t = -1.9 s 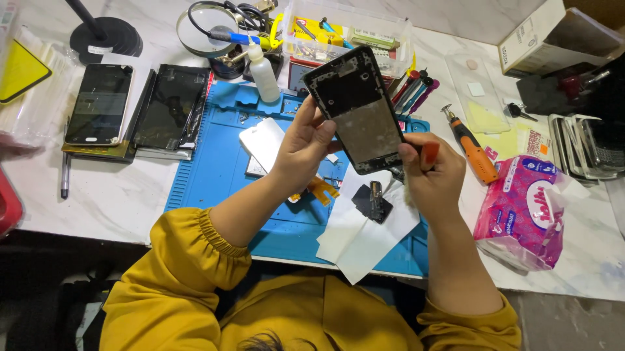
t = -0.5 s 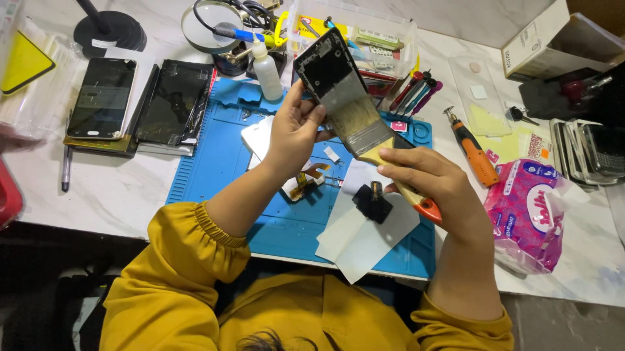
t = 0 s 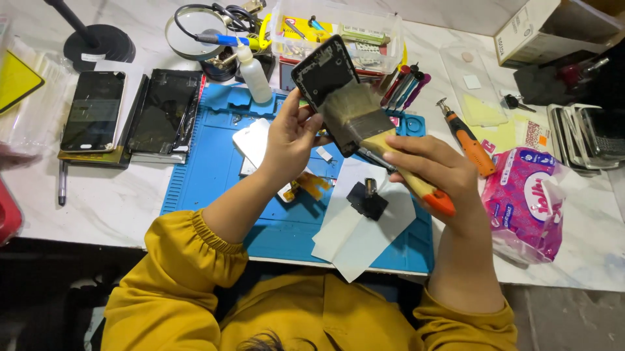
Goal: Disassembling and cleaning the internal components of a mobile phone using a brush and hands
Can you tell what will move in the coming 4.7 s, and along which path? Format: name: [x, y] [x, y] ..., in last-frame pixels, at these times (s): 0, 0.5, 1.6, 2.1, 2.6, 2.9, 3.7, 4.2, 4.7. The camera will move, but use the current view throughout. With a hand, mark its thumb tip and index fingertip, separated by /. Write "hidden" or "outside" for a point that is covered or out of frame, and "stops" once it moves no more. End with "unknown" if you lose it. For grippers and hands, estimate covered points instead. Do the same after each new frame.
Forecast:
black phone mid-frame: [338, 95] [326, 85] [305, 100] [271, 97] [261, 87] [245, 79] [254, 94] [276, 106] [279, 106]
wooden paintbrush with orange tip: [386, 146] [400, 152] [468, 135] stops
phone display panel with orange flex cable: [267, 156] [267, 156] [267, 156] [267, 156] [258, 175] [261, 166] [242, 194] stops
small black plastic phone cover piece: [367, 200] [367, 200] [367, 200] [367, 200] [367, 200] [366, 200] [362, 201] [360, 202] [353, 203]
left hand: [320, 116]/[313, 83] [304, 104]/[296, 71] [237, 85]/[287, 73] [238, 74]/[295, 73] [210, 74]/[286, 54] [199, 73]/[265, 48] [213, 73]/[287, 66] [240, 81]/[301, 69] [242, 78]/[298, 70]
right hand: [382, 176]/[381, 158] [408, 155]/[404, 145] [465, 145]/[450, 131] [432, 123]/[425, 109] [269, 212]/[294, 168] [290, 191]/[302, 149] [372, 205]/[379, 191] [373, 199]/[370, 180] [368, 205]/[364, 204]

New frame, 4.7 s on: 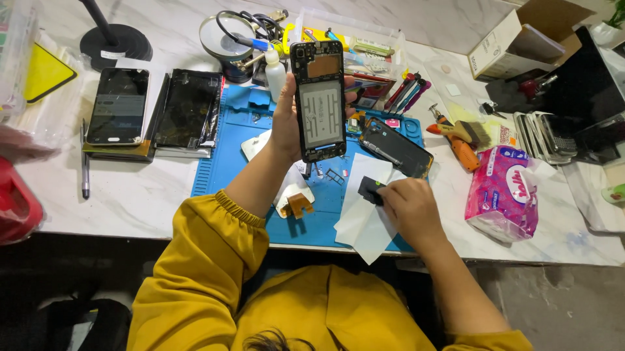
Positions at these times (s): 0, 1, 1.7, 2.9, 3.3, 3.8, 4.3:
black phone mid-frame: [320, 100] [311, 93] [300, 83] [299, 79] [324, 102] [354, 122] [341, 127]
phone display panel with orange flex cable: [283, 181] [283, 181] [282, 185] [391, 87] [465, 74] [458, 99] [429, 119]
left hand: [289, 74]/[339, 69] [279, 73]/[336, 64] [261, 64]/[327, 51] [254, 58]/[328, 50] [289, 72]/[332, 70] [336, 92]/[354, 83] [343, 101]/[333, 82]
right hand: [385, 192]/[382, 191] [382, 190]/[379, 182] [292, 166]/[297, 167] [430, 86]/[437, 88] [432, 119]/[439, 99] [474, 120]/[414, 106] [433, 132]/[387, 125]

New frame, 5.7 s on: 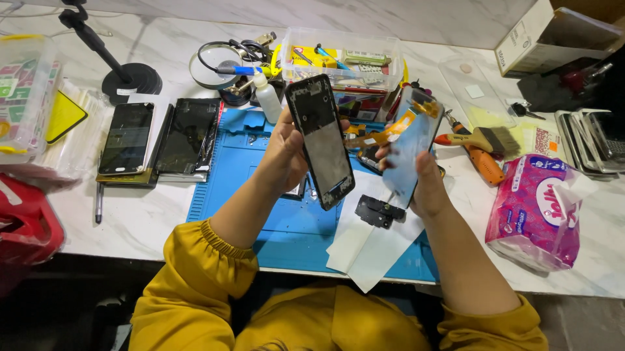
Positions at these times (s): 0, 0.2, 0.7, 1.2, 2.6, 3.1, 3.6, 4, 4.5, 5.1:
black phone mid-frame: [320, 141] [316, 137] [320, 151] [316, 153] [315, 151] [328, 151] [293, 143] [274, 170] [269, 172] [269, 177]
phone display panel with orange flex cable: [411, 144] [407, 156] [386, 190] [398, 174] [433, 129] [427, 127] [385, 141] [336, 191] [334, 208] [334, 208]
left hand: [295, 134]/[314, 103] [290, 122]/[316, 113] [306, 116]/[342, 129] [301, 120]/[340, 137] [302, 114]/[344, 133] [314, 131]/[329, 118] [296, 113]/[314, 109] [277, 141]/[286, 127] [271, 137]/[273, 130] [280, 120]/[272, 114]
right hand: [431, 157]/[392, 134] [376, 185]/[398, 132] [356, 189]/[381, 162] [364, 179]/[386, 171] [539, 164]/[467, 108] [459, 155]/[458, 110] [406, 151]/[400, 123] [347, 213]/[333, 178] [370, 185]/[350, 177] [587, 198]/[593, 203]

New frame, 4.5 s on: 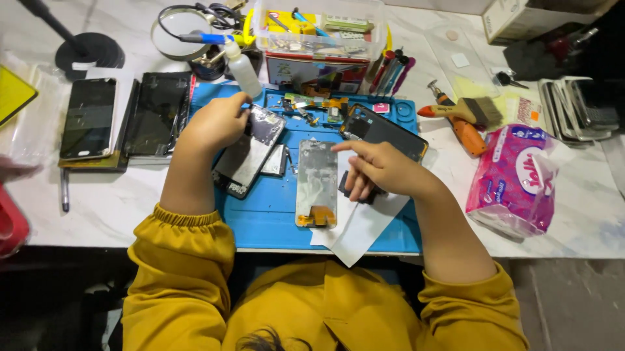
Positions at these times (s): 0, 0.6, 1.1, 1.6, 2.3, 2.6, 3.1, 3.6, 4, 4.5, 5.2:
white tissue: hidden [554, 168] [336, 128] [320, 103] [356, 123] [337, 135] [347, 142] [354, 137] [353, 137] [326, 154] [323, 165]
small translucent squeeze bottle: [242, 71] [242, 71] [242, 71] [242, 71] [245, 67] [246, 64] [279, 121] [273, 132] [271, 139] [262, 117] [248, 80]
left hand: [248, 112]/[251, 104] [256, 92]/[247, 86] [335, 163]/[320, 91] [324, 144]/[328, 106] [260, 84]/[234, 60] [256, 82]/[243, 64] [267, 132]/[283, 110] [263, 138]/[269, 129] [262, 138]/[262, 135] [244, 124]/[265, 107] [255, 100]/[244, 82]
right hand: [354, 160]/[333, 152] [565, 166]/[570, 171] [385, 121]/[348, 109] [305, 146]/[307, 134] [349, 127]/[356, 118] [337, 136]/[333, 128] [344, 142]/[347, 138] [352, 133]/[353, 127] [351, 132]/[352, 128] [334, 158]/[325, 148] [332, 176]/[325, 169]

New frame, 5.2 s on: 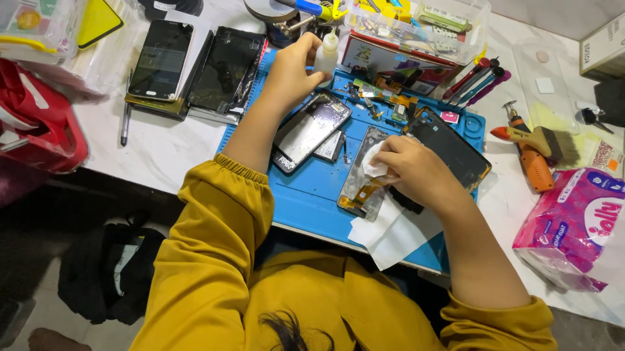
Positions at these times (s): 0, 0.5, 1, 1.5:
white tissue: [377, 162] [394, 142] [386, 151] [385, 161]
left hand: [328, 79]/[323, 58] [327, 82]/[307, 55] [361, 205]/[362, 211] [348, 210]/[340, 193]
right hand: [383, 175]/[379, 167] [404, 152]/[391, 142] [398, 161]/[389, 150] [388, 160]/[384, 158]

